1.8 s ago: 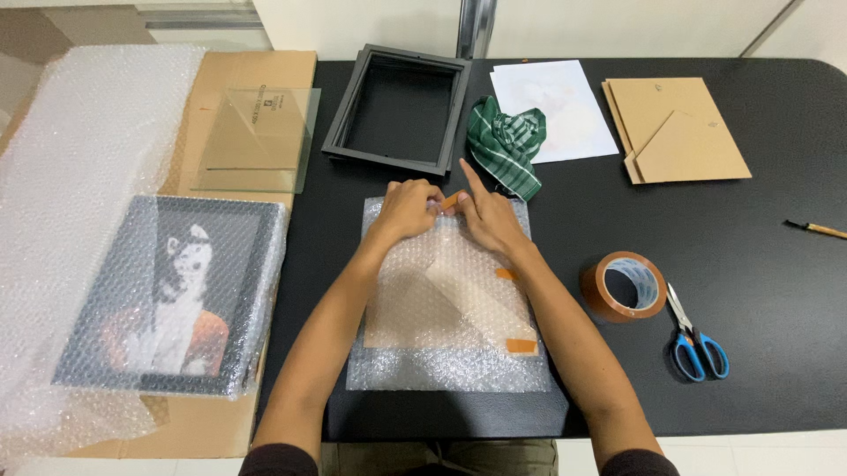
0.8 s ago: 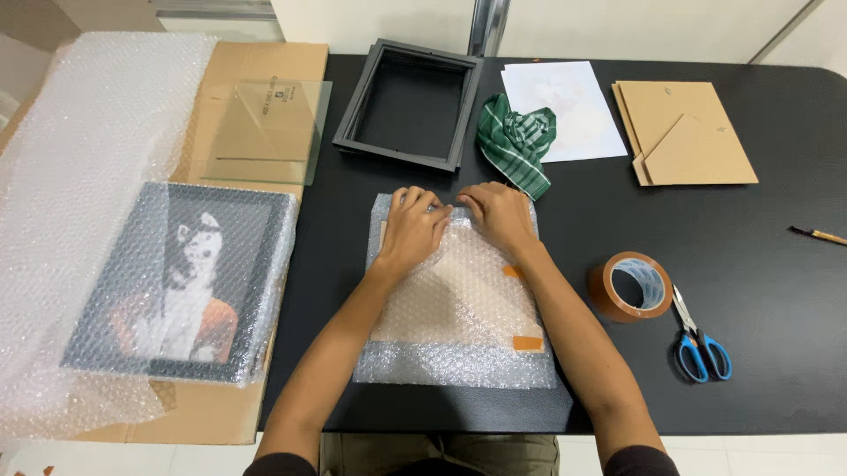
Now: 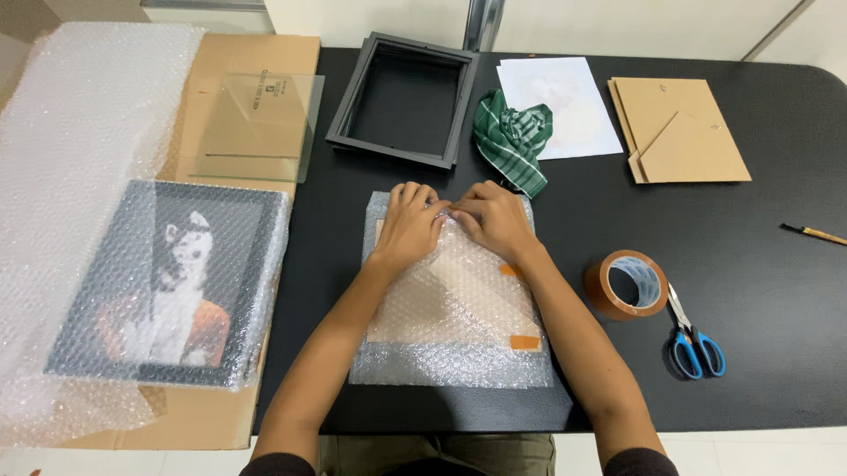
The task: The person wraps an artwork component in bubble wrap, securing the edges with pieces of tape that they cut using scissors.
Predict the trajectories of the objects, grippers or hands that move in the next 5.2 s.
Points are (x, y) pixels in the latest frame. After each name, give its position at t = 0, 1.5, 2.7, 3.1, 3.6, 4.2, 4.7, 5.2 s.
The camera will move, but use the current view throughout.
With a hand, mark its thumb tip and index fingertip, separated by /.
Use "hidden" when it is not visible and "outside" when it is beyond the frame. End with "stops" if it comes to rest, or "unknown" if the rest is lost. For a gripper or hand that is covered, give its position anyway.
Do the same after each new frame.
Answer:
roll of brown packing tape: (626, 284) (633, 288) (634, 322) stops
left hand: (444, 219)/(445, 208) (576, 270)/(578, 245) (617, 332)/(637, 314) (634, 309)/(626, 303) (635, 312)/(626, 305) (646, 313)/(627, 308) (655, 306)/(639, 303) (650, 301)/(633, 300)
right hand: (453, 212)/(454, 213) (606, 308)/(617, 294) (644, 333)/(652, 325) (650, 327)/(655, 322) (646, 313)/(648, 317) (646, 313)/(654, 316) (670, 316)/(681, 301) (668, 332)/(683, 313)

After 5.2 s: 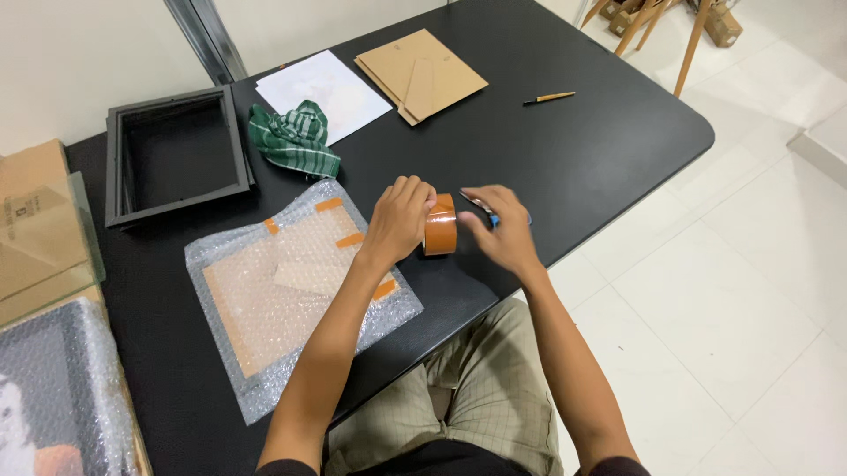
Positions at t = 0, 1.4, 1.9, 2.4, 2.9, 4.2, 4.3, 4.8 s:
blue-handled scissors: (490, 213) (490, 213) (497, 215) (501, 215) (491, 215) (473, 208) stops
left hand: (433, 199)/(428, 207) (427, 203)/(428, 208) (435, 208)/(434, 202) (439, 233)/(433, 204) stops
right hand: (460, 214)/(461, 195) (444, 204)/(443, 203) (496, 240)/(511, 218) (515, 229)/(519, 217) (505, 232)/(496, 207) (486, 217)/(473, 205) (486, 215)/(473, 205) (490, 218)/(479, 205)

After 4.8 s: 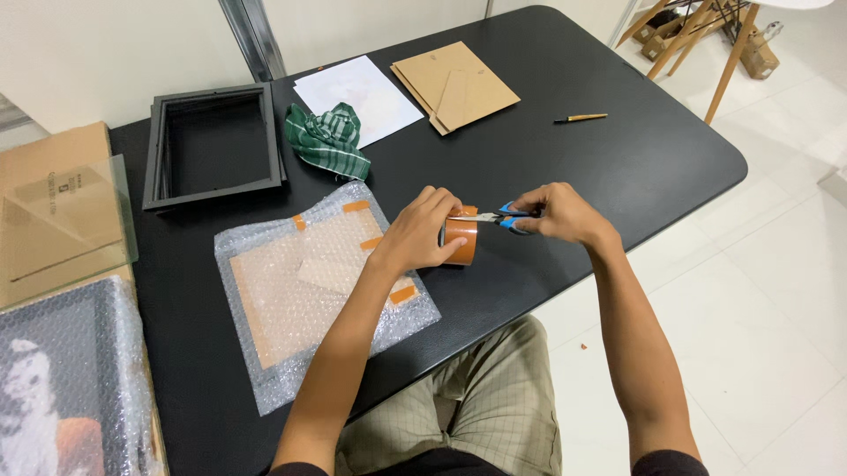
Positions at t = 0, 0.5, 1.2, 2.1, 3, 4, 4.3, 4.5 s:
roll of brown packing tape: (458, 235) (458, 235) (453, 216) stops
blue-handled scissors: (500, 217) (516, 227) (516, 237) stops
strip of brown tape: hidden (465, 183) (415, 180) hidden (345, 175) (361, 159) stops
left hand: (464, 245)/(459, 214) (463, 242)/(457, 188) (423, 224)/(410, 185) (315, 244)/(315, 216) (333, 202)/(341, 195) (334, 201)/(340, 198) (337, 195)/(344, 195) (340, 199)/(343, 198)
right hand: (515, 229)/(505, 217) (520, 240)/(526, 228) (450, 239)/(453, 222) (349, 191)/(347, 198) (354, 179)/(347, 157) (373, 163)/(358, 158) stops

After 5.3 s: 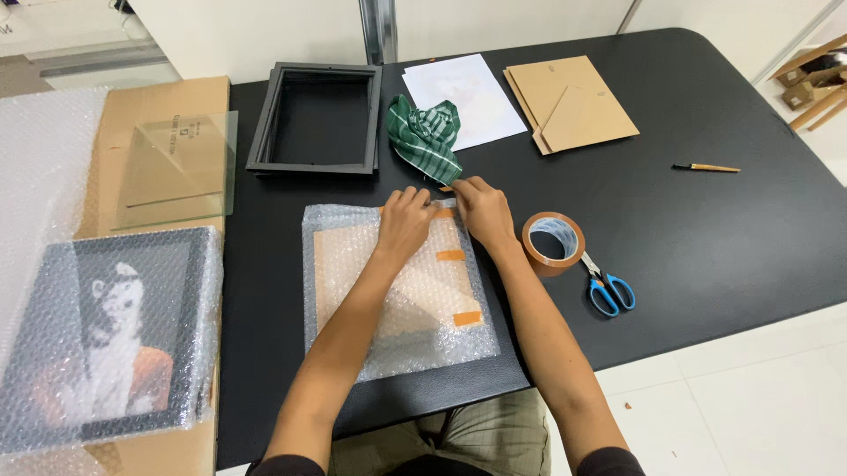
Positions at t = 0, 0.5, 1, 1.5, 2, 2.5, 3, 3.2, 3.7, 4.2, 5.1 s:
roll of brown packing tape: (552, 243) (552, 243) (552, 243) (552, 243) (552, 243) (547, 236) (544, 260) (551, 269) (550, 271) (551, 267) (543, 265)
strip of brown tape: (447, 189) (442, 200) (440, 207) (441, 207) (441, 206) (447, 211) (453, 216) stops
left hand: (431, 207)/(436, 208) (435, 209)/(436, 210) (424, 217)/(438, 190) (425, 213)/(432, 208) (429, 215)/(442, 204) (449, 219)/(466, 202) (547, 280)/(530, 222) (544, 291)/(547, 236) (545, 280)/(546, 262) (541, 256)/(538, 253) (545, 251)/(544, 243)
right hand: (459, 190)/(451, 185) (453, 211)/(449, 210) (452, 212)/(448, 212) (454, 200)/(448, 198) (453, 230)/(445, 219) (525, 250)/(546, 231) (555, 283)/(561, 271) (564, 280)/(578, 253) (560, 283)/(567, 263) (558, 265)/(560, 258) (551, 252)/(559, 256)

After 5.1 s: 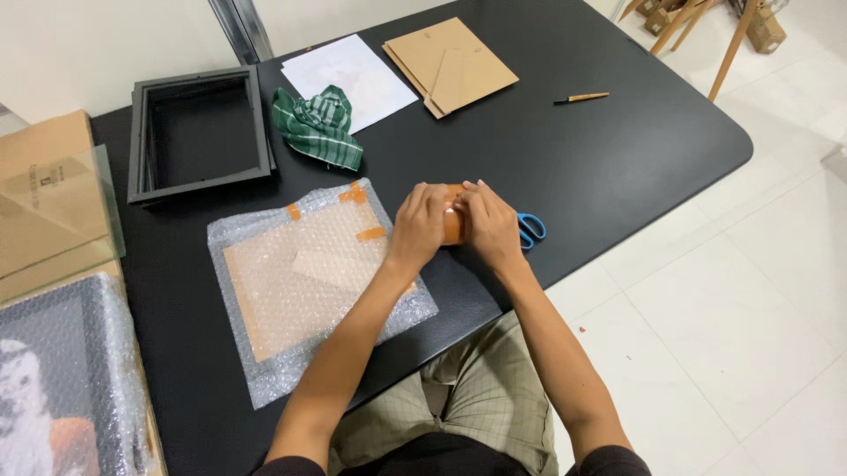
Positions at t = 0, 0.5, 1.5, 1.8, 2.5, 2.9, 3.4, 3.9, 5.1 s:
roll of brown packing tape: (450, 214) (457, 215) (454, 219) (454, 218) (452, 219) (450, 219) (442, 213) (437, 202) (430, 206)
blue-handled scissors: (525, 226) (512, 217) (499, 214) (493, 212) (492, 209) (499, 208) (502, 233) stops
bubble-wrapped frame: (319, 284) (319, 284) (319, 284) (319, 284) (319, 284) (319, 284) (319, 284) (319, 284) (334, 273)
strip of brown tape: hidden hidden hidden hidden hidden (451, 194) (430, 173) (386, 193) (227, 212)
left hand: (447, 200)/(445, 194) (455, 196)/(455, 197) (447, 221)/(459, 203) (445, 230)/(457, 200) (444, 231)/(458, 201) (446, 233)/(454, 197) (440, 224)/(428, 175) (385, 228)/(384, 190) (224, 228)/(205, 208)
right hand: (454, 200)/(461, 202) (525, 233)/(535, 227) (515, 235)/(512, 203) (507, 231)/(501, 199) (506, 222)/(499, 200) (509, 231)/(508, 197) (503, 252)/(516, 230) (423, 229)/(423, 213) (231, 210)/(216, 195)

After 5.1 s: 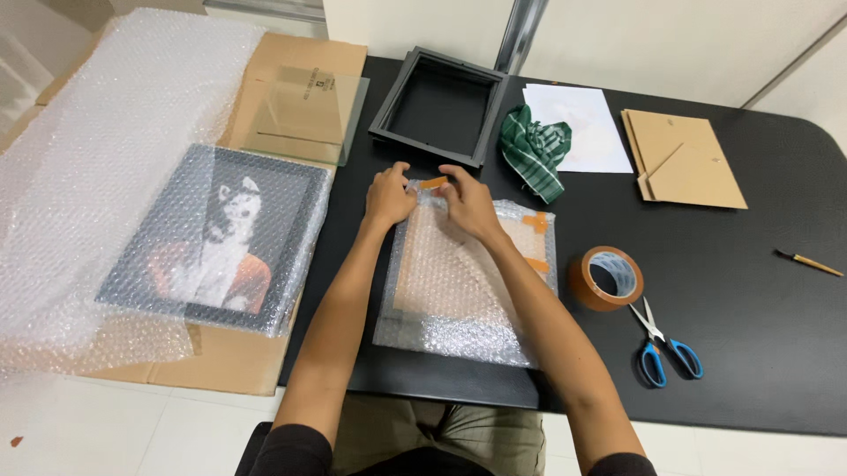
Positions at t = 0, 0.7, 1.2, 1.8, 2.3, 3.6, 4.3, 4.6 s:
roll of brown packing tape: (606, 278) (606, 278) (606, 278) (606, 278) (606, 278) (606, 278) (608, 272) (610, 302)
strip of brown tape: (434, 182) (437, 171) (420, 181) (420, 187) (411, 199) stops
left hand: (413, 191)/(408, 168) (413, 194)/(418, 186) (406, 205)/(413, 196) (407, 203)/(409, 200) (405, 202)/(406, 201) (413, 200)/(415, 197) (507, 235)/(511, 212) (616, 308)/(624, 258)
right hand: (442, 184)/(437, 166) (447, 174)/(442, 168) (430, 185)/(423, 182) (428, 187)/(425, 186) (419, 198)/(420, 198) (425, 229)/(426, 208) (592, 297)/(607, 290) (590, 323)/(603, 318)

